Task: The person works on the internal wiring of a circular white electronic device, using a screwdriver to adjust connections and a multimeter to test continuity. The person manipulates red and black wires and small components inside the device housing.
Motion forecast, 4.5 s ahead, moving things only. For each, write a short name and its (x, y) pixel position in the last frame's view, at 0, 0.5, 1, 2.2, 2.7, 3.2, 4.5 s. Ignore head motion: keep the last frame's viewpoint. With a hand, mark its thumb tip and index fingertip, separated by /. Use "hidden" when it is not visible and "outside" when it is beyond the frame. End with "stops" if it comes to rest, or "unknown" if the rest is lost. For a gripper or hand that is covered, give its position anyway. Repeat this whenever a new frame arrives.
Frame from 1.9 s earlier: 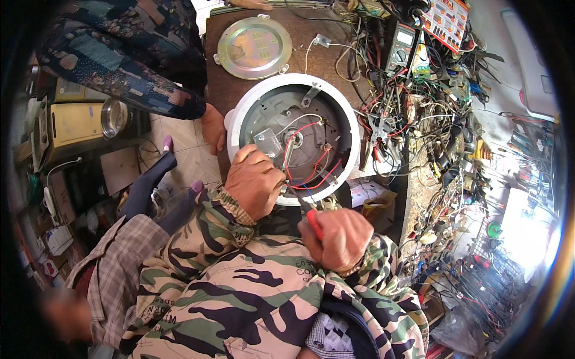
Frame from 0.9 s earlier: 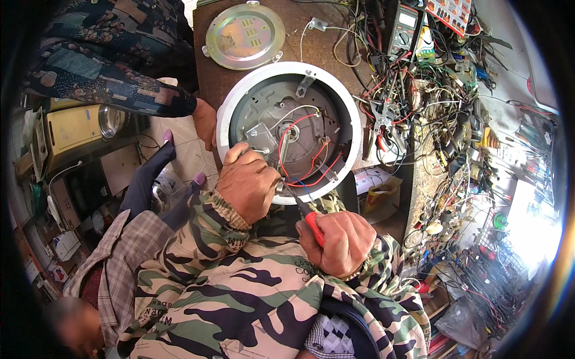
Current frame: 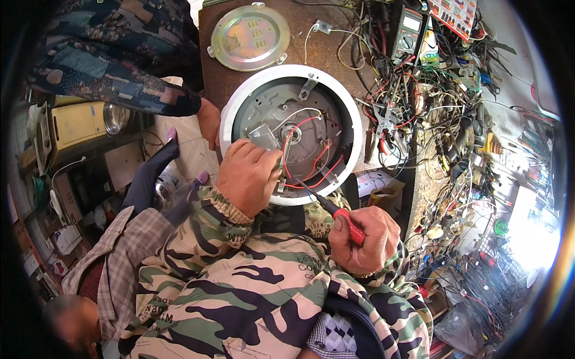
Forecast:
red-handled screwdriver: (340, 214) (353, 209) (358, 207) (429, 206) hidden hidden hidden
red wire lead: (314, 166) (314, 166) (317, 149) (305, 148) (302, 149) (310, 152) (316, 156)
left hand: (277, 174)/(280, 156) (291, 137)/(293, 118) (309, 156)/(310, 147) (304, 152)/(304, 152) (302, 152)/(302, 147) (302, 154)/(301, 148) (306, 156)/(305, 149)
right hand: (331, 215)/(348, 213) (348, 209)/(365, 208) (352, 206)/(369, 204) (413, 190)/(414, 190) (326, 166)/(330, 163) (327, 161)/(329, 160) (330, 165)/(333, 166)

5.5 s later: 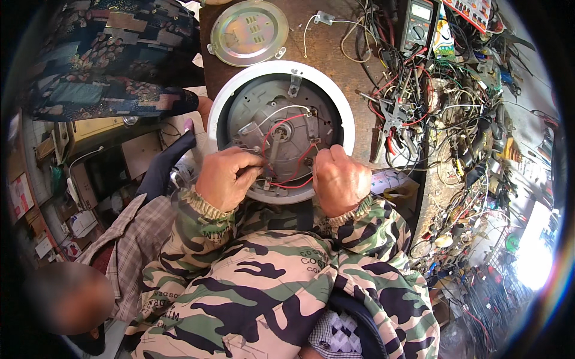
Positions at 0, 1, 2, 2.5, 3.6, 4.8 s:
red-handled screwdriver: hidden (348, 182) (290, 208) (284, 217) (281, 206) (280, 220)
left hand: (256, 169)/(259, 162) (252, 173)/(259, 165) (265, 176)/(274, 168) (268, 177)/(275, 171) (271, 180)/(276, 174) (287, 169)/(291, 165)
right hand: (323, 166)/(324, 166) (333, 175)/(344, 166) (302, 212)/(298, 197) (274, 221)/(291, 209) (283, 225)/(289, 210) (273, 231)/(282, 228)

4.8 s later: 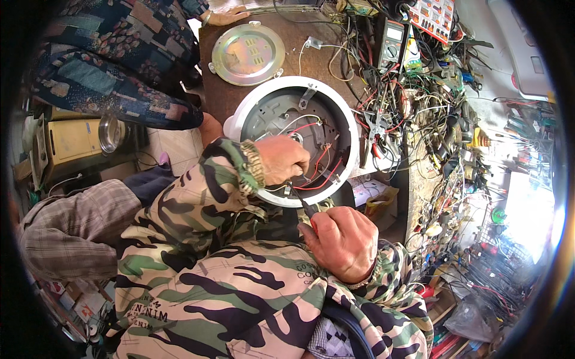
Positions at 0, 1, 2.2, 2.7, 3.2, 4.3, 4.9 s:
red-handled screwdriver: (311, 215) (320, 215) (321, 213) (319, 211) (316, 210) (317, 209) (323, 207)
right hand: (304, 229)/(316, 220) (313, 226)/(326, 217) (316, 221)/(327, 210) (316, 220)/(324, 204) (312, 220)/(321, 203) (316, 220)/(323, 203) (329, 226)/(325, 208)

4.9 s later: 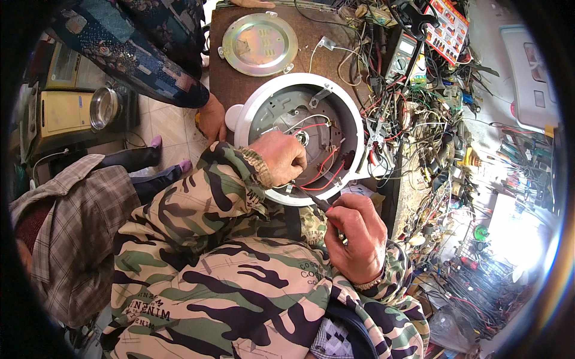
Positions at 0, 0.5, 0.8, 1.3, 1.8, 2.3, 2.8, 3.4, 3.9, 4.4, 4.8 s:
red-handled screwdriver: (328, 209) (329, 210) (370, 231) (305, 191) (305, 195) (308, 195) (307, 195) (305, 195) (303, 197) (301, 197) (363, 220)
left hand: (297, 170)/(298, 166) (297, 171)/(298, 168) (297, 171)/(298, 168) (300, 171)/(300, 167) (300, 171)/(302, 167) (298, 172)/(301, 169) (298, 172)/(301, 169) (298, 172)/(301, 168) (285, 180)/(294, 169) (287, 191)/(290, 180) (286, 188)/(288, 183)
right hand: (331, 228)/(332, 210) (333, 225)/(337, 211) (355, 226)/(367, 218) (302, 193)/(303, 182) (300, 193)/(301, 184) (301, 192)/(302, 184) (301, 193)/(302, 185) (303, 195)/(301, 183) (303, 196)/(300, 184) (300, 202)/(298, 182) (335, 214)/(353, 194)

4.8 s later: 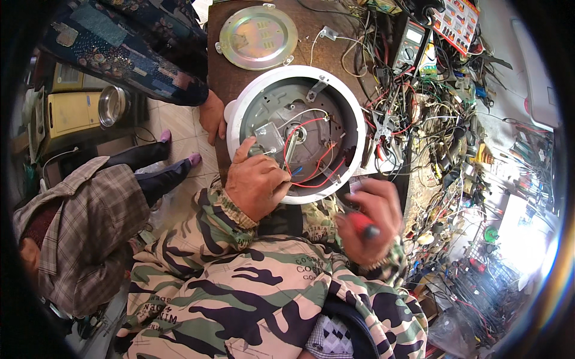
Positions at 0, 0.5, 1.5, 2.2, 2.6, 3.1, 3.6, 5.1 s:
red-handled screwdriver: (359, 223) (342, 210) (324, 203) (323, 202) (318, 205) (321, 203) (321, 206) (301, 185)
left hand: (284, 185)/(285, 180) (284, 183)/(285, 179) (284, 183)/(288, 178) (282, 183)/(291, 164) (282, 182)/(290, 161) (282, 182)/(291, 162) (282, 182)/(292, 162) (288, 177)/(282, 164)
right hand: (331, 215)/(350, 195) (318, 207)/(348, 195) (312, 206)/(325, 189) (315, 210)/(327, 199) (312, 220)/(321, 198) (312, 215)/(322, 195) (316, 215)/(325, 201) (300, 206)/(292, 195)

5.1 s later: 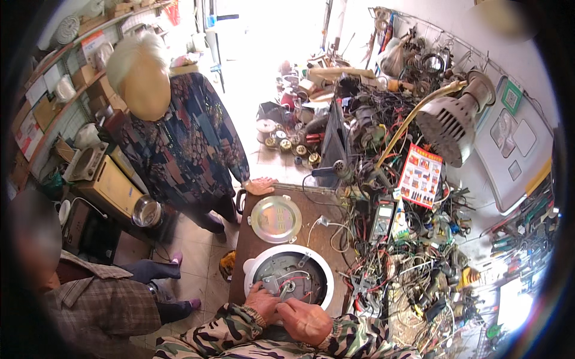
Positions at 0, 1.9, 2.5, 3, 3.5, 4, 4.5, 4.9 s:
red-handled screwdriver: (284, 306) (282, 310) (282, 309) (281, 316) (283, 313) (284, 313) (283, 312) (343, 300)
left hand: (280, 313)/(277, 305) (282, 322)/(279, 306) stops
right hand: (282, 319)/(277, 309) (284, 317)/(289, 312) (282, 316)/(289, 311) (284, 318)/(290, 315) (295, 319)/(295, 316) (290, 321)/(292, 316) (289, 319)/(296, 319) (341, 305)/(349, 298)

